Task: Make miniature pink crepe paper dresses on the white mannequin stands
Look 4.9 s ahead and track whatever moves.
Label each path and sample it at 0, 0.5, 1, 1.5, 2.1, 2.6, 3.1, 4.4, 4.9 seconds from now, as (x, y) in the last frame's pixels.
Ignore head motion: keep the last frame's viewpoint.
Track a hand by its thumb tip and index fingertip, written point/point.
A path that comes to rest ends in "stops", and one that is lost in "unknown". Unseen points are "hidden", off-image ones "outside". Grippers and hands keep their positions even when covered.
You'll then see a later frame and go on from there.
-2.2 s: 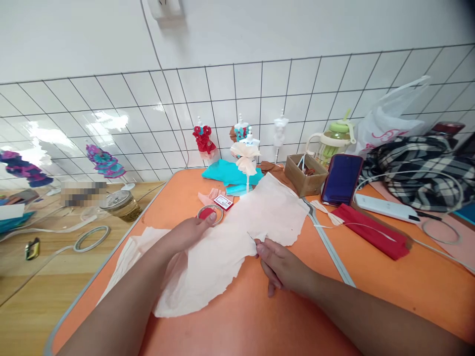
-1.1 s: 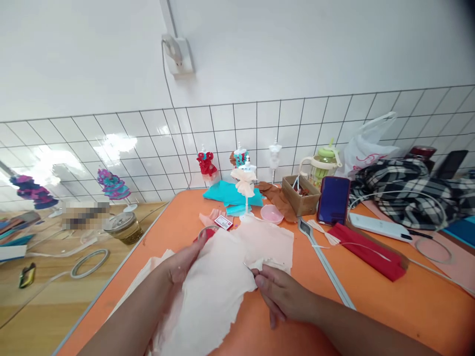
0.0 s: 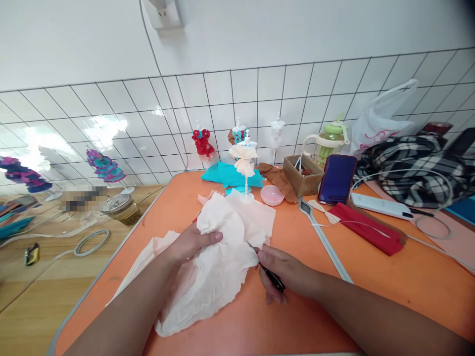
black thread snips: (270, 274) (266, 270) (266, 269) (266, 269) (267, 266) stops
left hand: (223, 236)/(226, 227) (240, 250)/(246, 238) (236, 239)/(238, 231) (240, 239)/(230, 212) (238, 236)/(211, 204) (241, 239)/(212, 207) (239, 236)/(214, 207) (237, 234)/(209, 207) (237, 232)/(210, 207)

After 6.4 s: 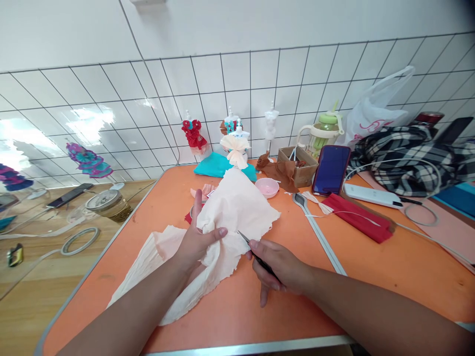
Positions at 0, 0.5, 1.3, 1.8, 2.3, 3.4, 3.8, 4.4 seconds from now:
pale pink crepe paper sheet: (219, 246) (220, 248) (221, 248) (218, 246) (221, 247) (212, 249) (218, 249) (209, 240)
black thread snips: (260, 259) (260, 258) (259, 258) (259, 259) (259, 256) (255, 255) (258, 246) (265, 262)
left hand: (227, 227)/(194, 198) (228, 226)/(198, 198) (230, 230)/(204, 200) (226, 224)/(203, 198) (227, 223)/(219, 205) (230, 237)/(232, 228) (234, 235)/(239, 233) (222, 228)/(226, 226)
right hand: (251, 240)/(248, 260) (252, 238)/(249, 259) (251, 240)/(246, 259) (251, 240)/(246, 259) (251, 241)/(249, 258) (250, 242)/(248, 259) (251, 236)/(252, 253) (256, 244)/(256, 272)

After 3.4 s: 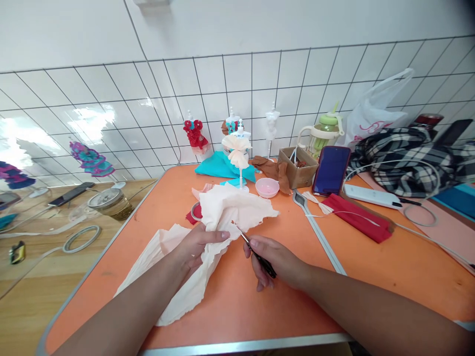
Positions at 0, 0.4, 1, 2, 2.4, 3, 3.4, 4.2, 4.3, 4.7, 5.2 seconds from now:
pale pink crepe paper sheet: (214, 247) (220, 247) (211, 238) (221, 229) (227, 232) (227, 234) (227, 243) (229, 256) (239, 241) (239, 244) (229, 259)
black thread snips: (256, 253) (259, 244) (265, 259) (258, 269) (259, 266) (251, 245) (248, 245) (257, 242) (260, 238) (257, 242) (256, 248)
left hand: (231, 235)/(233, 227) (235, 233)/(240, 232) (223, 226)/(227, 224) (236, 240)/(240, 233) (238, 245)/(246, 235) (238, 234)/(233, 242) (239, 249)/(238, 254) (235, 245)/(246, 239) (241, 248)/(243, 245) (244, 247)/(237, 258) (250, 245)/(248, 260)
right hand: (251, 240)/(248, 256) (252, 234)/(253, 251) (257, 242)/(256, 269) (250, 243)/(245, 264) (250, 240)/(246, 260) (254, 246)/(257, 258) (246, 277)/(243, 239) (255, 249)/(252, 236) (260, 242)/(253, 232) (263, 245)/(252, 241) (262, 243)/(256, 248)

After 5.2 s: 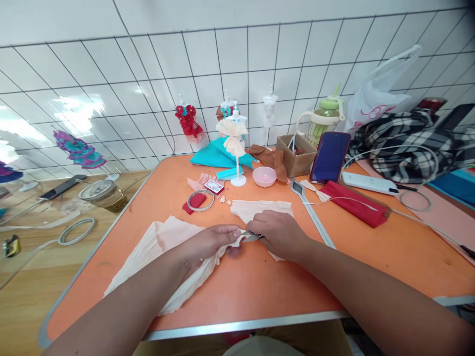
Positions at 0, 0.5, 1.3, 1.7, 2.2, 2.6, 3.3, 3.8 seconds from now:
pale pink crepe paper sheet: (225, 246) (227, 212) (239, 226) (241, 224) stops
black thread snips: (252, 235) (246, 232) (258, 265) (257, 260) (250, 247) stops
left hand: (245, 232)/(243, 247) (229, 213)/(222, 226) (236, 224)/(237, 242) (239, 223)/(241, 245) (241, 226)/(239, 244) (237, 223)/(238, 242) (238, 225)/(240, 245) (239, 225)/(236, 246)
right hand: (257, 231)/(252, 235) (242, 231)/(247, 251) (242, 235)/(241, 253) (242, 230)/(241, 251) (245, 226)/(247, 249) (246, 225)/(245, 248) (244, 227)/(245, 250) (243, 228)/(244, 251)

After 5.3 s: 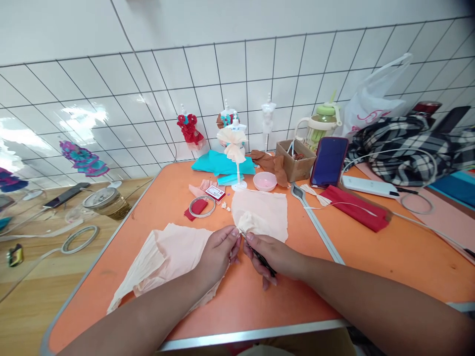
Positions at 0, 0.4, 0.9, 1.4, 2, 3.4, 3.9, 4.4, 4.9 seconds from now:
pale pink crepe paper sheet: (241, 228) (242, 229) (240, 228) (242, 228) (242, 228) (216, 235) (223, 228) stops
black thread snips: (260, 258) (257, 256) (260, 255) (261, 253) (260, 254) (269, 224) (247, 243) stops
left hand: (240, 230)/(237, 249) (242, 233)/(239, 252) (239, 230)/(237, 248) (243, 232)/(241, 250) (244, 234)/(241, 253) (231, 221)/(233, 216) (235, 229)/(234, 209) stops
right hand: (246, 231)/(248, 255) (245, 234)/(250, 256) (248, 229)/(250, 254) (248, 230)/(251, 253) (248, 231)/(253, 254) (263, 232)/(255, 229) (247, 237)/(249, 255) stops

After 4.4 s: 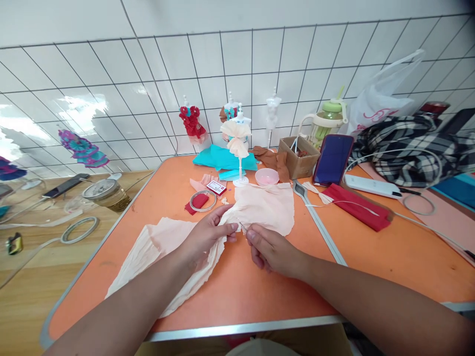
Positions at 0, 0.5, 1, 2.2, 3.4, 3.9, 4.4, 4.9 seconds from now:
pale pink crepe paper sheet: (226, 222) (226, 221) (228, 222) (227, 241) (218, 243) (219, 243) (222, 247) (224, 246)
black thread snips: (247, 234) (249, 237) (249, 237) (263, 230) (257, 245) (248, 238) stops
left hand: (240, 225)/(235, 205) (239, 223)/(234, 204) (242, 226)/(237, 207) (239, 222)/(237, 220) (231, 234)/(238, 218) (236, 231)/(240, 217) (241, 237)/(243, 227) (239, 232)/(242, 215)
right hand: (248, 230)/(253, 247) (250, 229)/(252, 248) (249, 230)/(252, 246) (263, 233)/(258, 230) (250, 230)/(250, 249) stops

